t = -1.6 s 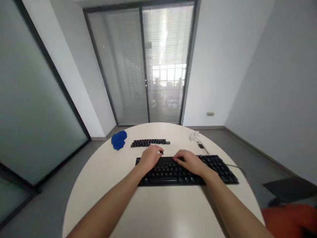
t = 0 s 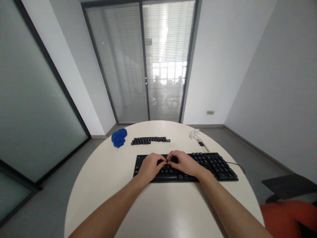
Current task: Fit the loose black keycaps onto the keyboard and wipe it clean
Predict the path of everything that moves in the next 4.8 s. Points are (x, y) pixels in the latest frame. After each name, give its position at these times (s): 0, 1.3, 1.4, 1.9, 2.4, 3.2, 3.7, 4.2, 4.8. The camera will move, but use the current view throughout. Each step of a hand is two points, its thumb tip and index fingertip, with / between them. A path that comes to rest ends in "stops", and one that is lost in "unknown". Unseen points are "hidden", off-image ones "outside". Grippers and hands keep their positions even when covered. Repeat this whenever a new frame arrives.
black keycap: (149, 143) (149, 143) (149, 143) (149, 143) (149, 142) (159, 149) (162, 160) (163, 161) (164, 163)
left hand: (166, 162)/(166, 162) (166, 174)/(168, 166) (167, 175)/(168, 166) (165, 170)/(167, 166) (148, 145)/(151, 141) (158, 151)/(159, 149) (161, 162)/(163, 160) (161, 163)/(164, 161) (162, 163)/(166, 164)

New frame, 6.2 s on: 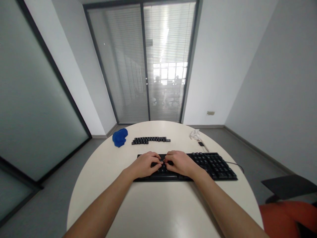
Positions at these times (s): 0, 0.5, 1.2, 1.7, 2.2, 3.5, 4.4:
black keycap: (147, 142) (147, 142) (147, 142) (152, 144) (159, 159) (158, 161) (159, 162)
left hand: (161, 165)/(163, 166) (161, 165)/(163, 166) (146, 144)/(149, 141) (151, 146)/(153, 145) (157, 161)/(160, 159) (156, 162)/(158, 157) (156, 160)/(153, 153)
right hand: (167, 164)/(166, 165) (166, 164)/(165, 164) (167, 164)/(164, 161) (167, 164)/(164, 161) (166, 163)/(164, 161) (162, 163)/(159, 163) (165, 166)/(159, 165)

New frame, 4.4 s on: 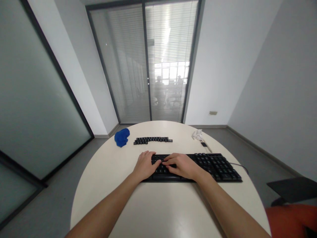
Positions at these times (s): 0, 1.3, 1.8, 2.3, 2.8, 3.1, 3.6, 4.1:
black keycap: (147, 143) hidden (147, 142) (154, 146) (156, 159) (158, 161) stops
left hand: (159, 160)/(156, 154) (147, 149)/(148, 145) (147, 145)/(150, 141) (153, 147)/(155, 144) (155, 161)/(157, 159) (156, 162)/(159, 161) stops

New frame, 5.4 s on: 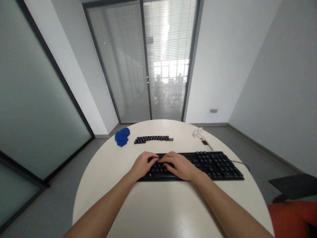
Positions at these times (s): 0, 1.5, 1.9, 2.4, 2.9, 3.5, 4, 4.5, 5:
black keycap: (145, 141) (145, 141) (145, 141) (145, 141) (150, 143) (154, 158) stops
left hand: (157, 158)/(159, 158) (143, 148)/(145, 145) (142, 144)/(145, 141) (144, 143)/(147, 141) (150, 145)/(151, 143) (153, 160)/(155, 158) (154, 161)/(155, 161) (154, 162)/(156, 162) (155, 158)/(156, 160)

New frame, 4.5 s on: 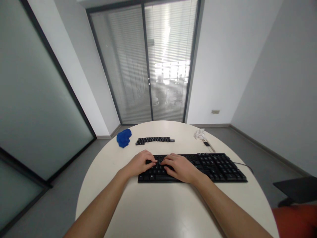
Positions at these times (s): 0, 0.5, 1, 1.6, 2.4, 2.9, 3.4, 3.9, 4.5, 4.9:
black keycap: (137, 144) (137, 144) (137, 144) (137, 144) (137, 144) (137, 144) (135, 146) (138, 151) (142, 161) (143, 162)
left hand: (156, 164)/(158, 164) (157, 159)/(158, 161) (155, 160)/(156, 153) (156, 160)/(156, 153) (155, 160)/(154, 152) (138, 149)/(136, 140) (136, 150)/(136, 143) (139, 153)/(140, 148) (143, 165)/(143, 162) (144, 163)/(145, 163)
right hand: (165, 168)/(161, 166) (163, 168)/(160, 166) (161, 176)/(157, 165) (161, 184)/(157, 164) stops

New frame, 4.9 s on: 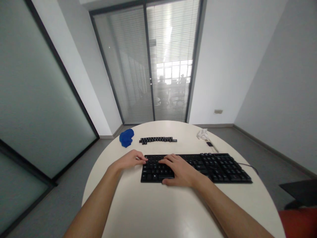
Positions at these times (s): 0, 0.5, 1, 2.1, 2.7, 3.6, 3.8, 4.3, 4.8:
left hand: (147, 162)/(148, 163) (148, 162)/(149, 163) (147, 162)/(148, 152) (147, 153)/(147, 149) (154, 168)/(154, 167) (151, 168)/(155, 169) (151, 168)/(154, 169) (149, 153)/(150, 154) (142, 149)/(144, 140)
right hand: (165, 183)/(159, 163) (164, 184)/(159, 163) (165, 184)/(159, 163) (164, 183)/(158, 163) (159, 181)/(155, 164) stops

